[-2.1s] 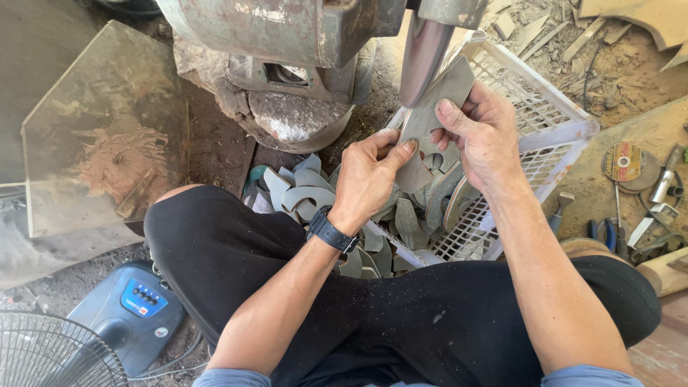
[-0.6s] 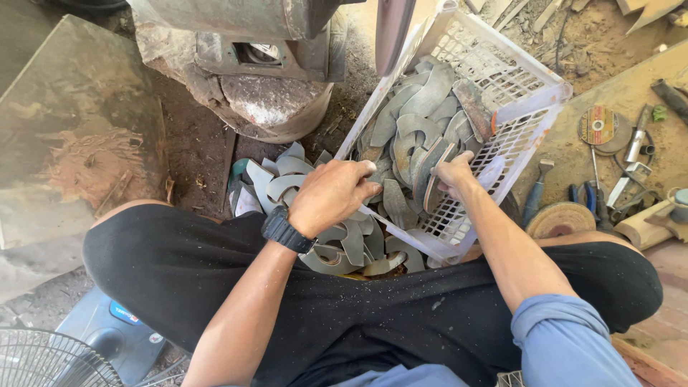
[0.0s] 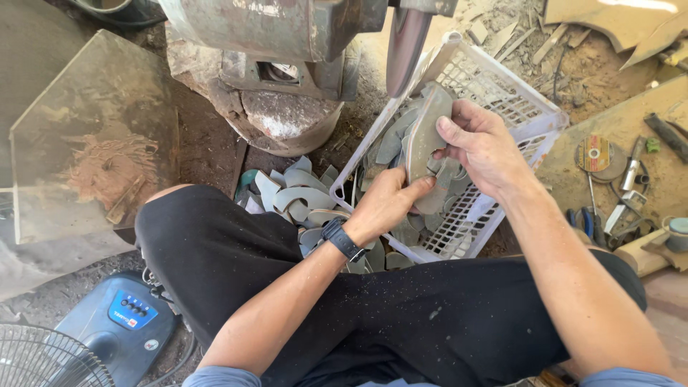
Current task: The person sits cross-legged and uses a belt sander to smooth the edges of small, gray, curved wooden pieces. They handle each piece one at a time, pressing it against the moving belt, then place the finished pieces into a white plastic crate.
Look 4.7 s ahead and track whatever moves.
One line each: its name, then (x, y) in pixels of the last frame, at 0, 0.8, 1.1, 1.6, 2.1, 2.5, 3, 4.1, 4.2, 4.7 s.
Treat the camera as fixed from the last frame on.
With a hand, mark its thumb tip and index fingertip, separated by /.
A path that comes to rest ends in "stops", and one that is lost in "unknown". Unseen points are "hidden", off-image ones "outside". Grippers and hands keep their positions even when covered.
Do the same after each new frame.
gray curved wooden piece with orange-striped edge: (426, 145) (414, 127) (420, 117) (428, 108) (419, 126) (419, 145) (430, 141) (429, 119) (429, 117) (431, 112)
left hand: (430, 180)/(425, 188) (424, 146)/(436, 152) (431, 133)/(441, 142) (436, 125)/(447, 132) (429, 148)/(441, 153) (424, 187)/(409, 199) (410, 165)/(429, 160) (411, 145)/(424, 144) (412, 141)/(424, 143) (413, 136)/(424, 134)
right hand: (440, 119)/(430, 114) (423, 85)/(417, 82) (430, 68)/(423, 67) (435, 57)/(428, 54) (427, 87)/(421, 85) (436, 125)/(420, 123) (454, 109)/(442, 100) (427, 82)/(420, 76) (429, 80)/(420, 74) (430, 71)/(423, 61)

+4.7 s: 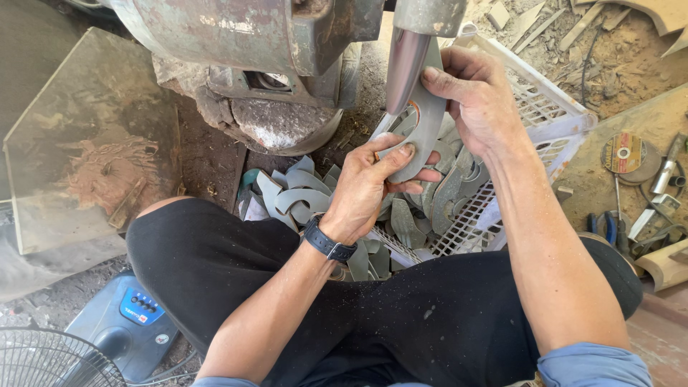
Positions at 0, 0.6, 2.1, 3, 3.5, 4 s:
gray curved wooden piece with orange-striped edge: (428, 118) (431, 144) (455, 130) (428, 119) (425, 141) (454, 155)
left hand: (407, 145)/(421, 141) (422, 201)/(424, 193) (481, 171)/(484, 168) (412, 160)/(419, 160) (406, 151)/(426, 162) (443, 187)/(432, 172)
right hand: (426, 75)/(419, 63) (443, 115)/(425, 114) (424, 98)/(413, 91) (433, 62)/(425, 74) (447, 147)/(437, 119) (444, 114)/(426, 113)

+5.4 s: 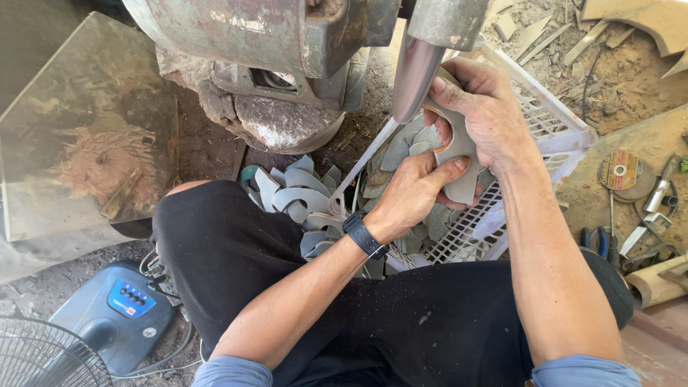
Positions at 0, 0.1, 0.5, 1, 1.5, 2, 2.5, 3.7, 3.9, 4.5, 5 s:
gray curved wooden piece with orange-striped edge: (460, 140) (461, 140) (456, 151) (461, 140) (452, 139) (452, 127) (453, 128) (440, 141) (437, 139) (438, 126) (440, 119)
left hand: (462, 159)/(475, 167) (461, 159)/(473, 170) (454, 183)/(447, 191) (455, 197)/(428, 158) (493, 165)/(504, 159) (519, 150)/(535, 152) (521, 150)/(536, 151) (471, 182)/(482, 191) (459, 180)/(469, 192) (443, 170)/(448, 181) (440, 157)/(445, 167)
right hand: (433, 79)/(423, 80) (431, 81)/(421, 82) (439, 112)/(425, 112) (467, 101)/(458, 108) (455, 108)/(447, 96) (442, 104)/(449, 105) (440, 102)/(446, 103) (447, 86)/(447, 100) (453, 81)/(447, 93) (469, 67)/(458, 82) (479, 56)/(468, 73)

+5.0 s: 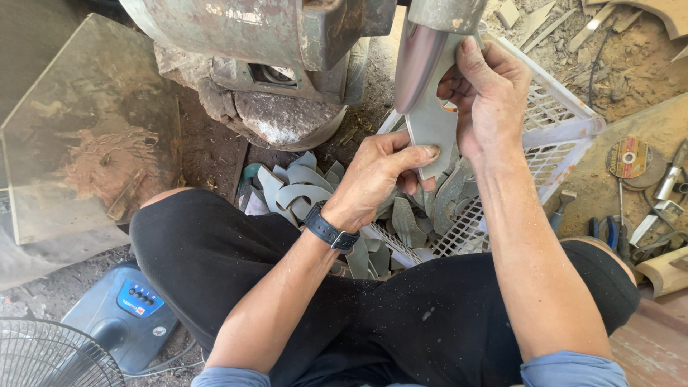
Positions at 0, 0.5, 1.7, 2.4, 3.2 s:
gray curved wooden piece with orange-striped edge: (430, 108) (431, 97) (438, 131) (424, 122) (415, 133)
left hand: (431, 147)/(437, 158) (426, 136)/(430, 146) (424, 173)/(421, 171) (414, 154)/(413, 153) (409, 157)/(406, 156)
right hand: (468, 41)/(458, 60) (475, 33)/(461, 49) (458, 118)/(457, 84) (438, 108)/(439, 85) (436, 120)/(431, 100)

